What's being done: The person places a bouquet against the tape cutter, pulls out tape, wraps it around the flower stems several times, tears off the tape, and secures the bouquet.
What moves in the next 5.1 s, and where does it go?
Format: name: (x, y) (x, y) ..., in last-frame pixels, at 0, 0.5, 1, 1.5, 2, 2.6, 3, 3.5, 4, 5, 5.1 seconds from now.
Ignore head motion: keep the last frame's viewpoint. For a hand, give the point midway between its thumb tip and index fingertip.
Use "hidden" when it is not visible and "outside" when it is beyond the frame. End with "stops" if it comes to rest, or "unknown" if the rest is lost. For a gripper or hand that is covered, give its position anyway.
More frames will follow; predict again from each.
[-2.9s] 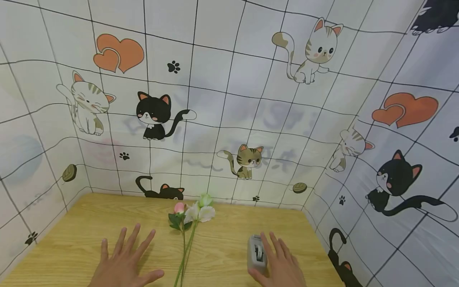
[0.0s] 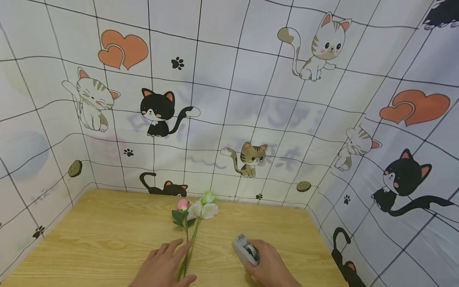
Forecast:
gray tape dispenser: (247, 251) (241, 253) (234, 257) (230, 260) (230, 260) (230, 261) (230, 261) (228, 261) stops
left hand: (197, 259) (202, 260) (205, 259) (214, 259) (222, 257) (225, 259) (224, 258) (223, 256) (222, 256) (213, 254) (211, 254)
right hand: (249, 254) (244, 256) (236, 259) (233, 260) (234, 258) (233, 259) (233, 260) (228, 263) stops

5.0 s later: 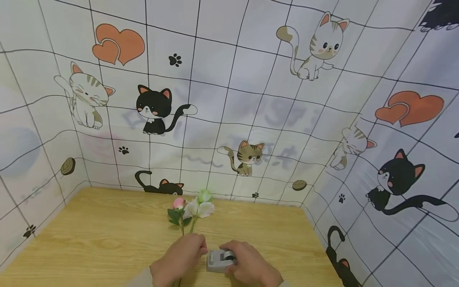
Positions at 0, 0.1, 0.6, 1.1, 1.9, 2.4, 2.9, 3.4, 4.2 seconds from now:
left hand: (209, 253) (207, 253) (191, 248) (179, 244) (179, 247) (180, 252) (184, 258) (181, 257) (181, 251)

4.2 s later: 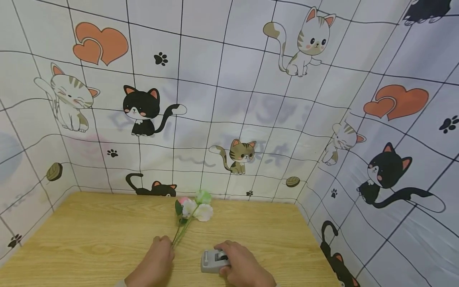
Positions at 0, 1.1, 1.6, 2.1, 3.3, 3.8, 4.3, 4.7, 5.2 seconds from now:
bouquet of artificial flowers: (185, 225) (181, 222) (182, 220) (179, 221) (174, 224) (175, 225) (178, 225) stops
left hand: (174, 254) (175, 247) (178, 248) (179, 247) (184, 252) stops
right hand: (220, 259) (219, 260) (214, 255) (185, 272) (175, 283) (176, 283) (178, 285) (177, 280) (177, 285)

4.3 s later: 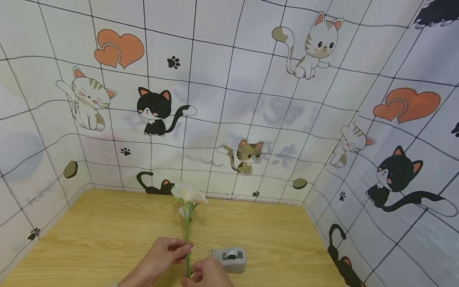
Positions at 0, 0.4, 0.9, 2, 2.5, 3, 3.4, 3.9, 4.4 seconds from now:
left hand: (193, 247) (194, 245) (195, 248) (195, 247) (196, 247) (195, 238) stops

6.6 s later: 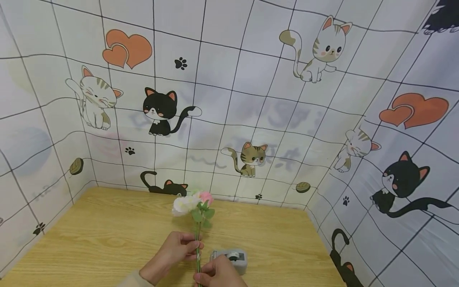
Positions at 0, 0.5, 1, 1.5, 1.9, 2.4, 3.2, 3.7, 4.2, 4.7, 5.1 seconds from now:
right hand: (197, 280) (198, 279) (199, 281) (199, 277) (198, 279) (198, 282) (201, 279) (204, 278) (205, 277) stops

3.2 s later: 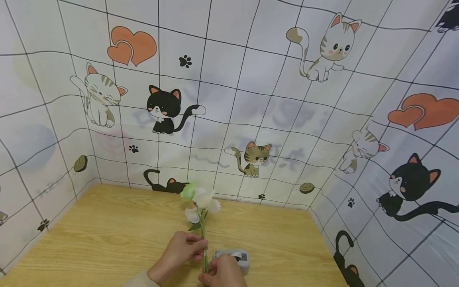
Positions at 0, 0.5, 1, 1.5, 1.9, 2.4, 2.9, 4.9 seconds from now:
bouquet of artificial flowers: (202, 226) (205, 226) (206, 228) (207, 229) (208, 227) (208, 226) (209, 226) (213, 229)
left hand: (209, 242) (212, 244) (213, 245) (213, 245) (211, 244) (216, 245) (216, 245) (216, 252)
right hand: (204, 278) (206, 277) (208, 277) (209, 275) (210, 276) (211, 276) (209, 276) (217, 269)

